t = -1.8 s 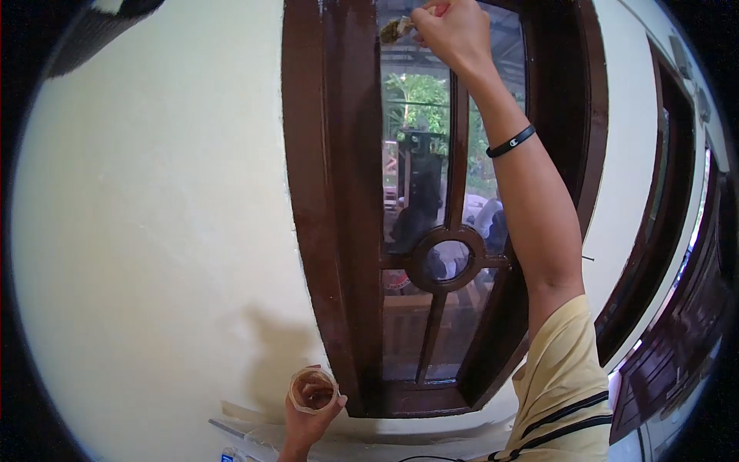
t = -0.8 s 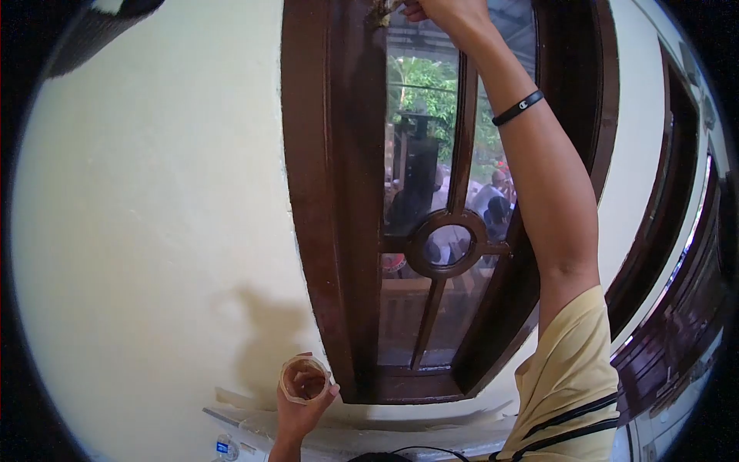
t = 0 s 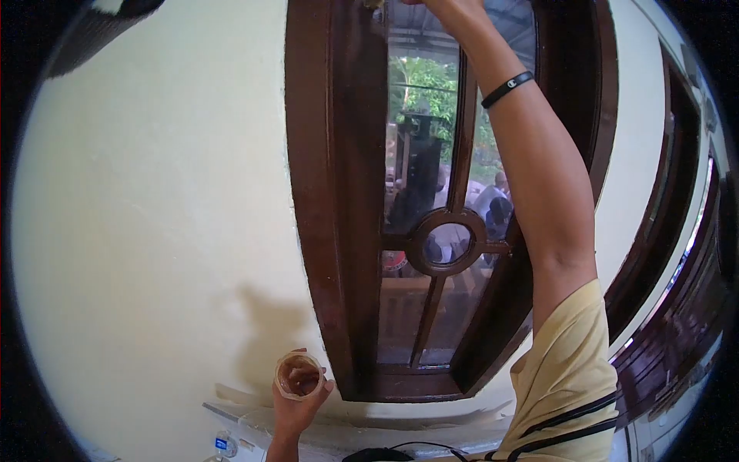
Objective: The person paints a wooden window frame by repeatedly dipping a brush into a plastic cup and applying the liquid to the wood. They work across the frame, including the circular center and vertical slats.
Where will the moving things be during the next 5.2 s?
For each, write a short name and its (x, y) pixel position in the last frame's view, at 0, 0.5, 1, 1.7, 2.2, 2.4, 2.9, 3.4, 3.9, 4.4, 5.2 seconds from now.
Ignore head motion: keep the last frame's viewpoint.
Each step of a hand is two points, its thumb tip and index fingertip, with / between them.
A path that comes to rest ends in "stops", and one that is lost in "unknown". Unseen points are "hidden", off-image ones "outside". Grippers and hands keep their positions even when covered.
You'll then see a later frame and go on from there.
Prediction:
paintbrush with red-tipped handle: (374, 2) (393, 7) (410, 11) (427, 57) (423, 111) (422, 134) (424, 114) (426, 78) (420, 198) (421, 106) (422, 126)
clear plastic cup of varnish: (299, 377) (303, 380) (305, 380) (316, 379) (323, 380) (323, 380) (324, 381) (323, 381) (335, 379) (330, 382) (325, 379)
left hand: (330, 383)/(302, 353) (334, 386)/(305, 356) (338, 386)/(307, 357) (349, 386)/(320, 357) (355, 388)/(327, 359) (356, 389)/(325, 358) (357, 389)/(326, 359) (355, 388)/(325, 360) (368, 387)/(340, 359) (361, 388)/(334, 360) (357, 385)/(331, 359)
right hand: outside outside (440, 3)/(435, 7) (442, 53)/(436, 54) (440, 109)/(432, 108) (440, 133)/(432, 131) (441, 107)/(432, 110) (441, 82)/(435, 81) (434, 198)/(427, 194) (436, 102)/(428, 100) (441, 120)/(432, 120)

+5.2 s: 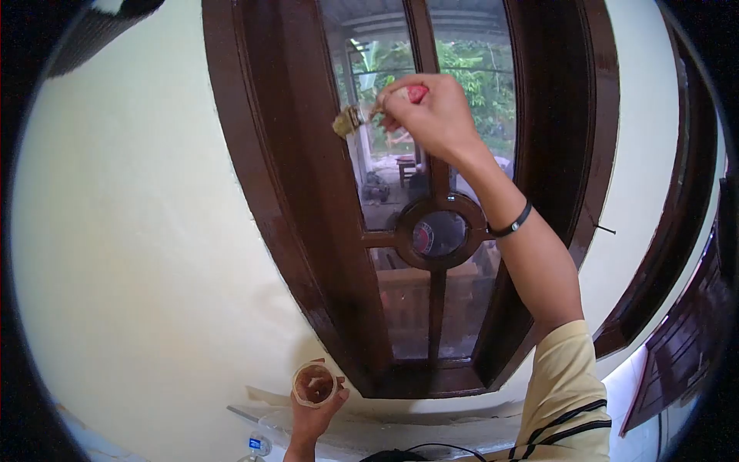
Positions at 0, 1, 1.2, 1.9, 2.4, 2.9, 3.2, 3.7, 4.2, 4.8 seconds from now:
paintbrush with red-tipped handle: (369, 111) hidden hidden outside outside outside outside outside (365, 102) (334, 321)
clear plastic cup of varnish: (314, 385) (298, 380) (297, 380) (293, 379) (290, 379) (286, 377) (289, 373) (290, 377) (304, 399) (326, 413)
left hand: (345, 391)/(321, 364) (324, 389)/(304, 362) (324, 389)/(303, 361) (317, 388)/(298, 364) (311, 388)/(293, 362) (306, 387)/(288, 361) (307, 382)/(291, 358) (310, 386)/(293, 359) (327, 408)/(308, 384) (355, 420)/(338, 400)
right hand: (388, 98)/(381, 102) outside outside outside outside outside outside outside (354, 167)/(330, 140) (332, 380)/(310, 371)

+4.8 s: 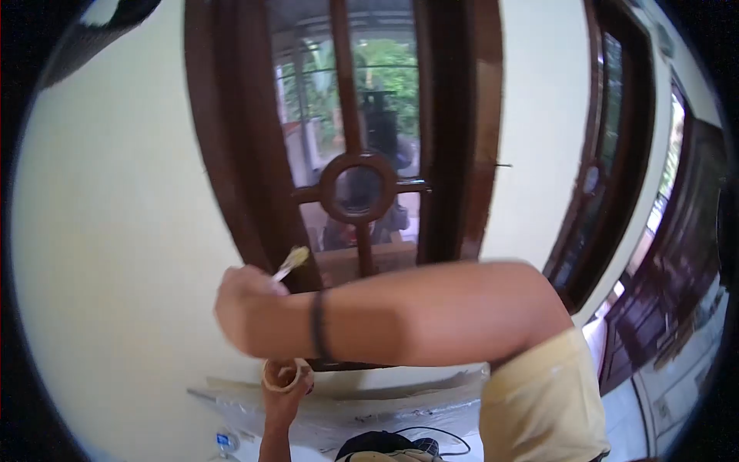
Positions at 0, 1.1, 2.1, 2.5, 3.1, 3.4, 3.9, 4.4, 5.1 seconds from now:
paintbrush with red-tipped handle: (281, 274) (389, 369) hidden hidden hidden (436, 368) (375, 389) (387, 379) (356, 369)
clear plastic cup of varnish: (283, 374) (350, 377) (338, 390) (348, 388) (345, 391) (347, 392) (364, 397) (360, 390) (334, 375)
left hand: (309, 378)/(292, 361) (375, 384)/(357, 365) (360, 399)/(334, 369) (374, 399)/(350, 368) (364, 398)/(340, 368) (370, 398)/(346, 369) (386, 401)/(363, 374) (380, 395)/(355, 368) (352, 384)/(330, 355)
right hand: (281, 326)/(263, 324) (410, 383)/(403, 366) (575, 316)/(587, 282) (581, 330)/(595, 289) (614, 345)/(637, 286) (463, 370)/(460, 352) (385, 393)/(384, 385) (406, 365)/(400, 373) (378, 356)/(370, 362)

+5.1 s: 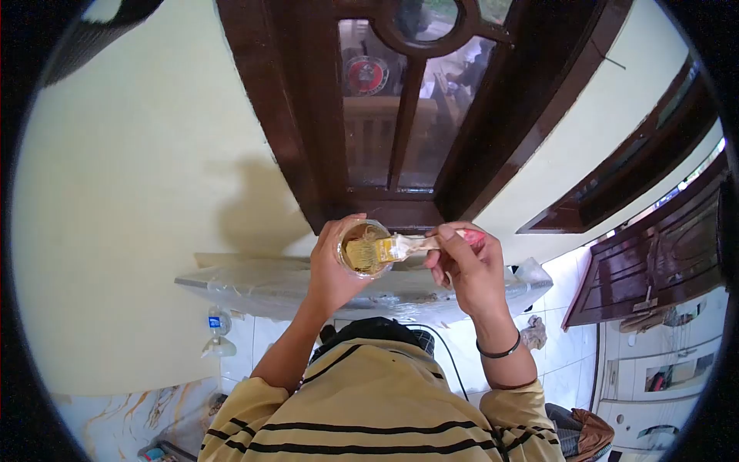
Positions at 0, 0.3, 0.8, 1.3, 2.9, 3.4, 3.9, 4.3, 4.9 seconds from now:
paintbrush with red-tipped handle: (410, 245) (396, 222) (399, 216) (416, 182) hidden hidden hidden hidden hidden
clear plastic cup of varnish: (365, 248) (347, 223) (353, 207) (350, 192) (253, 201) (253, 205) (248, 212) (244, 217) (250, 220)
left hand: (386, 262)/(362, 219) (369, 246)/(345, 198) (373, 227)/(358, 190) (378, 214)/(356, 176) (279, 209)/(254, 183) (280, 217)/(254, 190) unknown
right hand: (445, 230)/(430, 236) (438, 214)/(419, 220) (424, 223)/(420, 198) (453, 177)/(438, 173) unknown

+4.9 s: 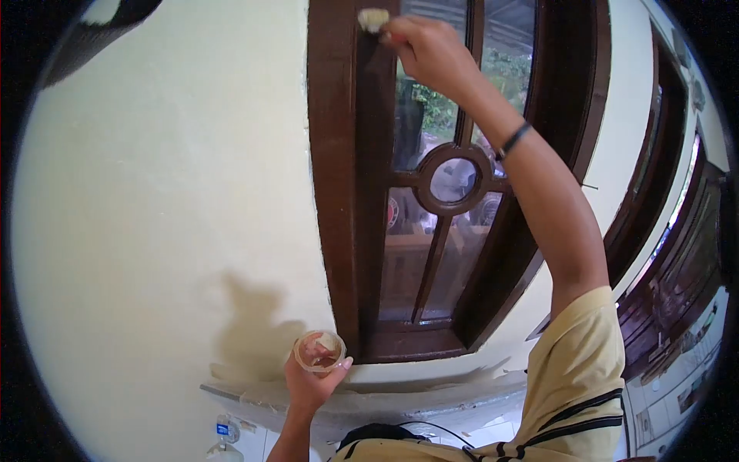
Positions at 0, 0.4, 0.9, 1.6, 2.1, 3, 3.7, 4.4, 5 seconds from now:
paintbrush with red-tipped handle: (383, 31) (401, 332) (380, 387) (408, 367) (386, 394) (461, 154) (383, 136) (382, 73) (380, 31)
clear plastic cup of varnish: (320, 352) (335, 366) (358, 391) (368, 388) (375, 395) (346, 365) (318, 365) stops
left hand: (347, 362)/(323, 339) (362, 374)/(333, 347) (385, 394)/(361, 367) (383, 389)/(363, 362) (387, 399)/(375, 367) (374, 380)/(340, 344) (350, 377)/(312, 344) stops
right hand: (392, 37)/(388, 34) (432, 314)/(424, 314) (391, 395)/(387, 384) (425, 354)/(418, 360) (400, 396)/(388, 389) (493, 159)/(478, 158) (393, 132)/(392, 129) (387, 77)/(390, 78) (383, 35)/(395, 47)

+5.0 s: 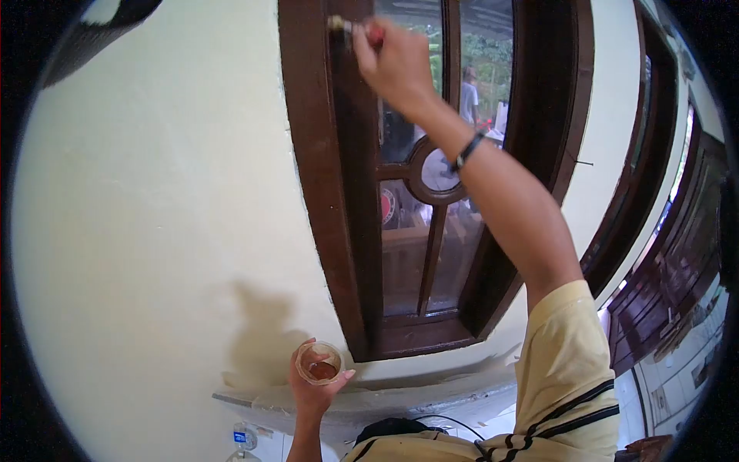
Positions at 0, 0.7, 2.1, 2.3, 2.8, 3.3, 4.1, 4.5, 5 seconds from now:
paintbrush with red-tipped handle: (351, 28) hidden hidden hidden outside (374, 169) (372, 183) (362, 176) (352, 379)
clear plastic cup of varnish: (320, 364) (321, 364) (327, 361) (324, 362) (320, 362) (322, 368) (322, 375) (328, 376) (327, 384)
left hand: (352, 374)/(312, 343) (353, 373)/(312, 343) (356, 373)/(317, 340) (355, 372)/(314, 341) (352, 372)/(311, 340) (357, 379)/(314, 347) (356, 386)/(316, 357) (358, 389)/(320, 355) (355, 392)/(325, 359)
right hand: (354, 31)/(368, 41) outside outside outside outside (380, 158)/(384, 156) (378, 186)/(388, 189) (375, 196)/(375, 191) (369, 379)/(369, 373)

